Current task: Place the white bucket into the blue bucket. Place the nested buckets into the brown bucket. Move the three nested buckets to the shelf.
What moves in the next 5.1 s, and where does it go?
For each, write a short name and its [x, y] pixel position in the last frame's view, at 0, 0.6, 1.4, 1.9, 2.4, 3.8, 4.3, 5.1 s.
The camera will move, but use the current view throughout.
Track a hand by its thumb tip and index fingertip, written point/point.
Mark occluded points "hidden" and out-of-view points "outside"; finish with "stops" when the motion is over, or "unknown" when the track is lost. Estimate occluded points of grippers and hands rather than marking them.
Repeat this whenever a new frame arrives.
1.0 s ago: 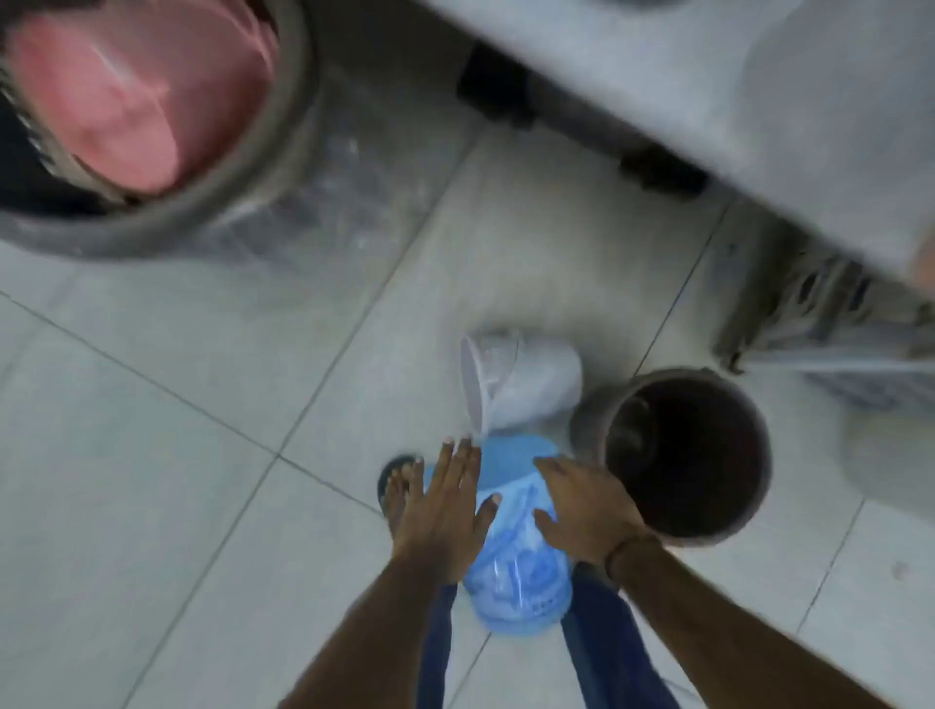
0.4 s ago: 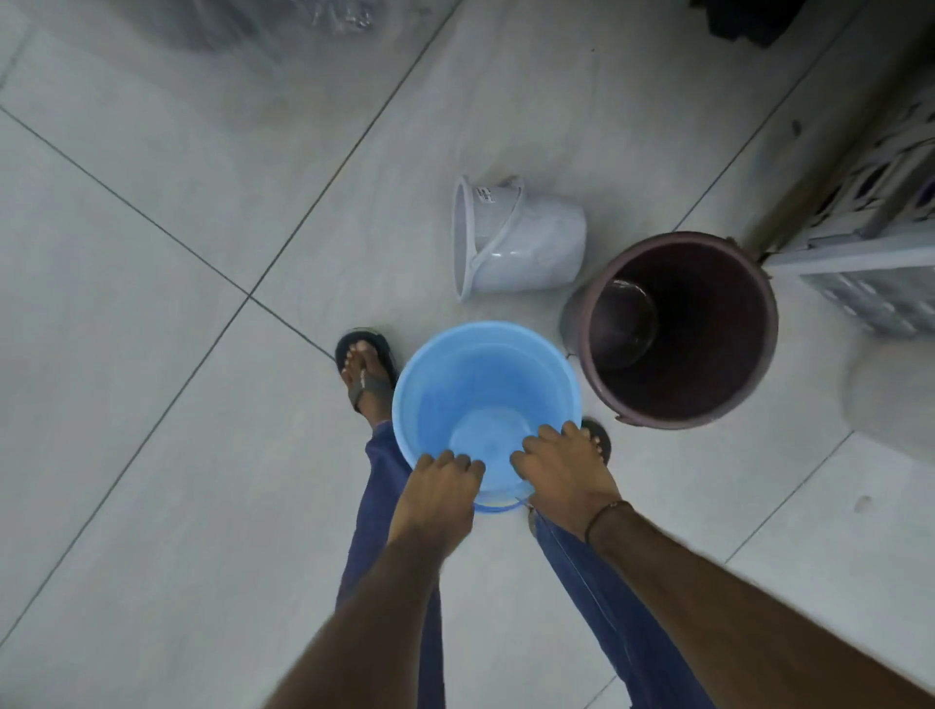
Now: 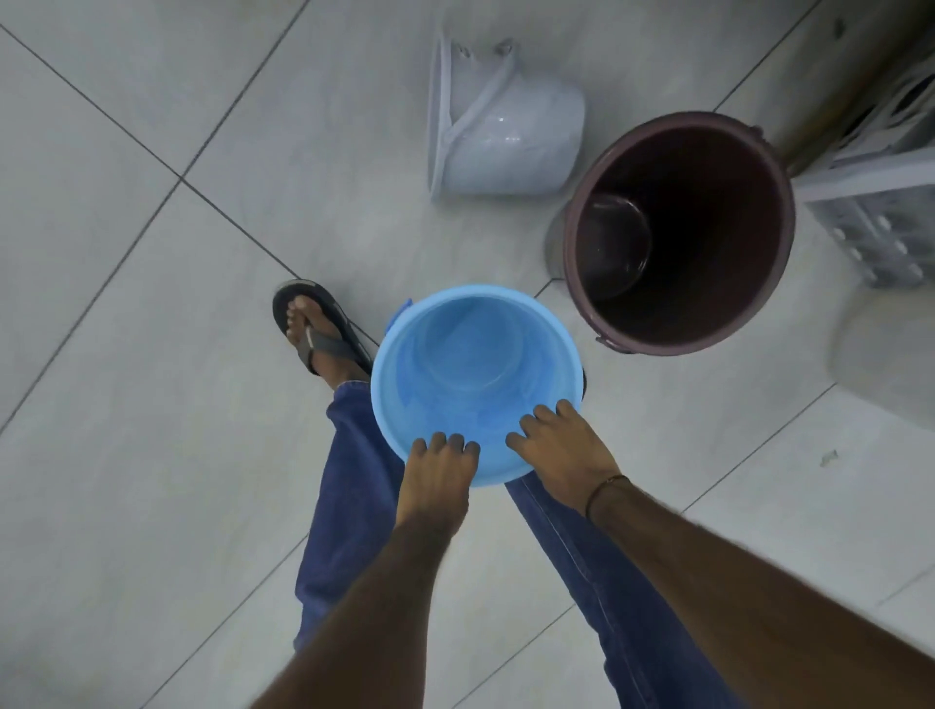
blue plastic bucket: [478, 383] [486, 384] [486, 384] [486, 384] hidden [849, 558] [737, 277] hidden
small white bucket: [504, 120] [504, 120] [432, 135] [426, 100] [497, 412] [799, 510] [722, 274] hidden
left hand: [449, 482]/[463, 464] [450, 178]/[412, 160] [398, 212]/[403, 189] [361, 239]/[367, 221] [424, 606]/[446, 580] outside [734, 166]/[707, 115] unknown
right hand: [560, 467]/[537, 454] [469, 100]/[430, 70] [479, 190]/[454, 172] [527, 186]/[501, 203] [612, 573]/[610, 566] outside [882, 277]/[907, 262] unknown

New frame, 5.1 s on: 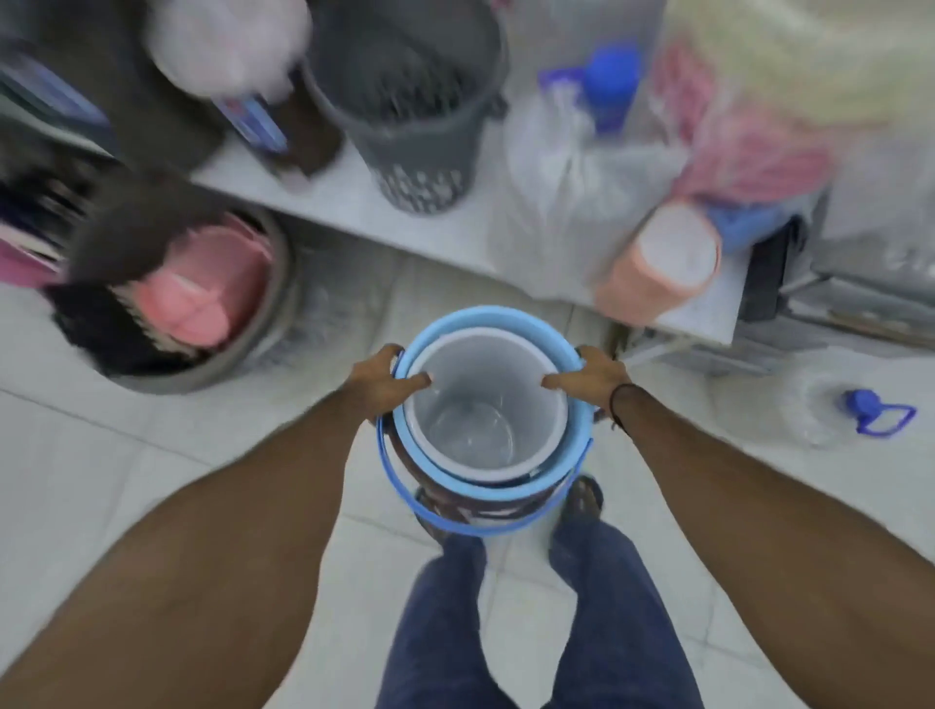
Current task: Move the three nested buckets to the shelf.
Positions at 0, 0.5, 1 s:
blue plastic bucket: [489, 408] outside outside
small white bucket: [485, 403] outside outside
dark brown bucket: [482, 446] [279, 13] [399, 57]
left hand: [424, 363]/[397, 345] outside outside
right hand: [534, 368]/[560, 354] outside outside

